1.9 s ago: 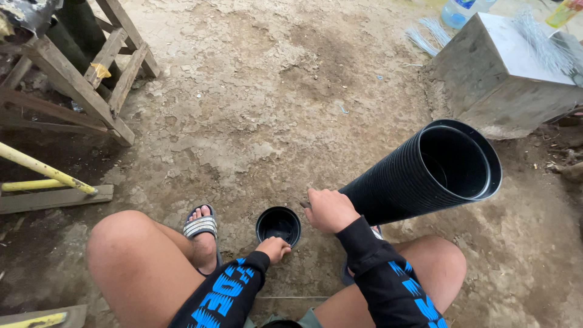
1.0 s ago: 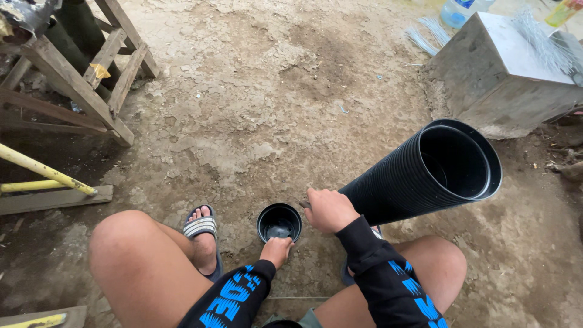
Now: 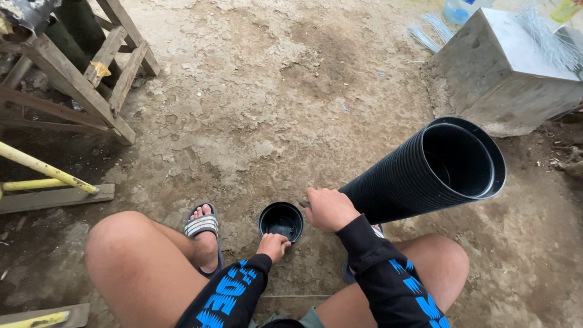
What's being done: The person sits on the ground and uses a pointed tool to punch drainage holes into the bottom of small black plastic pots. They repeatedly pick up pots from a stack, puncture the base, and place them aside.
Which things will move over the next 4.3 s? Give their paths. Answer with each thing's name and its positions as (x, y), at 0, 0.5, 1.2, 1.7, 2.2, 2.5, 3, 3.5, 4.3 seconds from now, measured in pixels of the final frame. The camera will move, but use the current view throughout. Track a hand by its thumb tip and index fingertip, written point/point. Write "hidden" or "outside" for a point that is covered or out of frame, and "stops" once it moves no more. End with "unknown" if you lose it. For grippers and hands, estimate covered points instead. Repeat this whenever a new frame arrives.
small black plastic pot: (281, 222) (283, 221) (293, 215) (299, 171) (299, 166) (303, 157) (307, 149) (306, 148) (305, 115)
pointed hole-punching tool: (304, 203) (305, 205) (307, 190) (330, 160) (339, 153) (326, 150) (322, 155) (321, 157) (326, 157)
left hand: (291, 241)/(289, 243) (294, 240)/(290, 242) (304, 208)/(301, 208) (311, 167)/(307, 165) (307, 156)/(306, 152) (305, 140)/(304, 137) (309, 142)/(308, 138) (309, 143)/(308, 139) (312, 147)/(309, 147)
right hand: (307, 209)/(315, 200) (306, 209)/(315, 200) (308, 196)/(315, 187) (318, 162)/(319, 165) (324, 150)/(325, 152) (325, 152)/(331, 126) (317, 155)/(330, 124) (316, 156)/(326, 126) (317, 155)/(322, 140)

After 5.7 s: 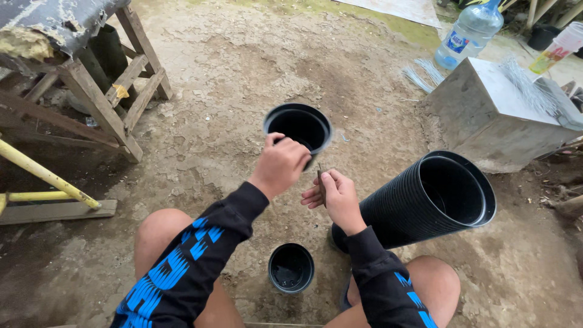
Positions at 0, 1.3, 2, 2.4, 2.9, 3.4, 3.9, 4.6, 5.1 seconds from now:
small black plastic pot: (298, 131) (314, 172) (311, 164) (305, 153) (308, 155) (300, 156) (301, 159) (302, 152) (301, 154)
pointed hole-punching tool: (322, 185) (356, 184) (368, 180) (336, 188) (342, 182) (329, 181) (324, 179) stops
left hand: (308, 157)/(305, 156) (281, 155)/(287, 149) (296, 164)/(297, 161) (318, 185)/(314, 181) (315, 178)/(312, 176) (313, 170)/(310, 168) stops
right hand: (322, 174)/(316, 180) (340, 180)/(338, 179) (352, 171)/(352, 159) (326, 182)/(325, 175) (330, 178)/(334, 164) (322, 183)/(329, 159) (320, 182)/(325, 156) stops

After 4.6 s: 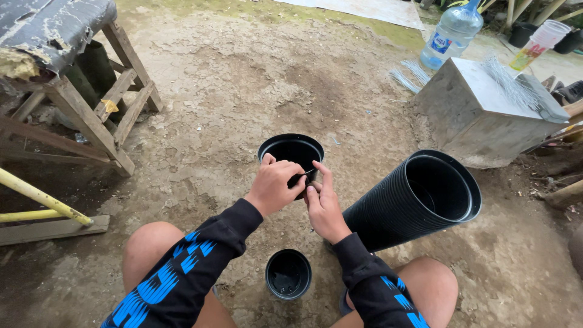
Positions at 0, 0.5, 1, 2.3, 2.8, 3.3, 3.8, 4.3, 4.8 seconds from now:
small black plastic pot: (291, 160) (290, 162) (290, 155) (291, 141) (262, 129) (302, 169) (304, 167) (303, 147) (306, 150)
pointed hole-punching tool: (314, 186) (313, 185) (313, 180) (313, 184) (318, 192) (324, 189) (341, 183) (322, 188) (326, 186)
left hand: (304, 179)/(301, 175) (304, 179)/(298, 176) (304, 179)/(300, 177) (305, 179)/(298, 180) (284, 153)/(279, 153) (306, 190)/(304, 187) (269, 164)/(277, 154) (295, 178)/(305, 175) (307, 182)/(306, 178)
right hand: (310, 188)/(314, 162) (311, 189)/(314, 163) (309, 188)/(312, 165) (309, 182)/(319, 171) (310, 190)/(320, 174) (311, 188)/(311, 184) (329, 178)/(326, 177) (310, 183)/(313, 170) (315, 180)/(316, 177)

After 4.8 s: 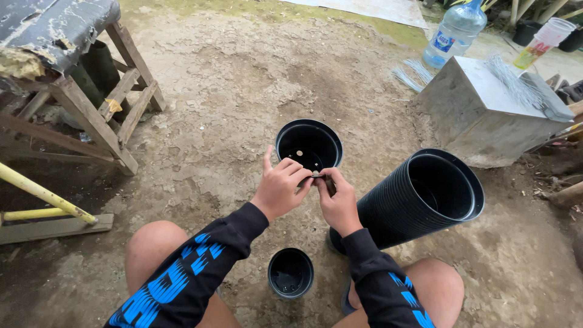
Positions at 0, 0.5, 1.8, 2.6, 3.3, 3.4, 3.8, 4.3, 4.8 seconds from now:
small black plastic pot: (309, 149) (309, 147) (303, 155) (304, 149) (307, 141) (308, 141) (306, 136) (346, 108) (468, 156)
pointed hole-punching tool: (329, 185) (332, 183) (316, 185) (315, 182) (319, 179) (319, 179) (313, 183) (298, 217) hidden
left hand: (309, 181)/(309, 177) (308, 180)/(308, 178) (306, 174)/(304, 172) (307, 176)/(306, 174) (309, 177)/(309, 174) (310, 177)/(310, 174) (305, 174)/(302, 173) (342, 159)/(344, 154) (440, 193)/(444, 185)
right hand: (318, 180)/(319, 176) (320, 178)/(322, 175) (314, 182)/(320, 161) (315, 182)/(317, 167) (314, 174)/(316, 169) (315, 174)/(318, 167) (314, 174)/(323, 171) (296, 220)/(303, 214) (292, 240)/(292, 230)

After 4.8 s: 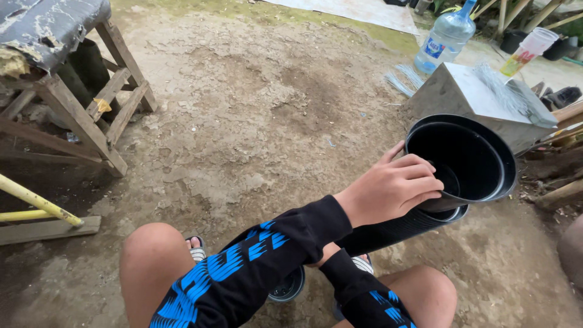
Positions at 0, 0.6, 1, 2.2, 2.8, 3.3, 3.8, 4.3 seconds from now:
small black plastic pot: (458, 164) (437, 195) stops
small black plastic pot: (287, 286) (287, 286) (287, 286) (280, 268) (284, 264) (287, 271) (288, 265) (291, 274)
left hand: (432, 200)/(436, 192) (418, 227)/(423, 217) (367, 198)/(373, 182) (290, 290)/(287, 291) (301, 282)/(290, 285) (299, 296)/(294, 298) (300, 284)/(296, 287) (295, 255)/(294, 258)
right hand: (285, 245)/(285, 235) (285, 244)/(282, 237) (308, 251)/(306, 246) (306, 239)/(310, 226) stops

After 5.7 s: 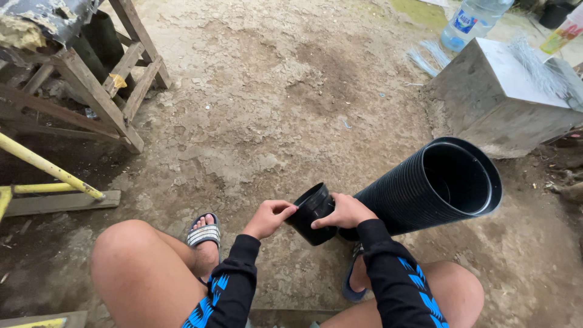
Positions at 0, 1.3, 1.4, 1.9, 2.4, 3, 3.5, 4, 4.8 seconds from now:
small black plastic pot: (312, 209) (308, 210) (306, 210) (311, 216) (314, 222) (309, 220) (252, 167) (275, 175) (295, 193)
small black plastic pot: (315, 220) (311, 219) (308, 220) (314, 226) (317, 236) (310, 239) (294, 237) (275, 238) (275, 238)
left hand: (294, 209)/(296, 211) (288, 205)/(293, 205) (284, 205)/(289, 207) (289, 207)/(291, 218) (293, 220)/(294, 231) (288, 223)/(289, 230) (250, 149)/(248, 150) (266, 151)/(263, 154) (298, 176)/(298, 170)
right hand: (316, 228)/(331, 205) (322, 217)/(320, 206) (323, 214)/(319, 206) (330, 214)/(329, 215) (336, 223)/(329, 218) (332, 232)/(321, 211) (306, 237)/(312, 219) (292, 249)/(320, 219) (314, 180)/(319, 155)

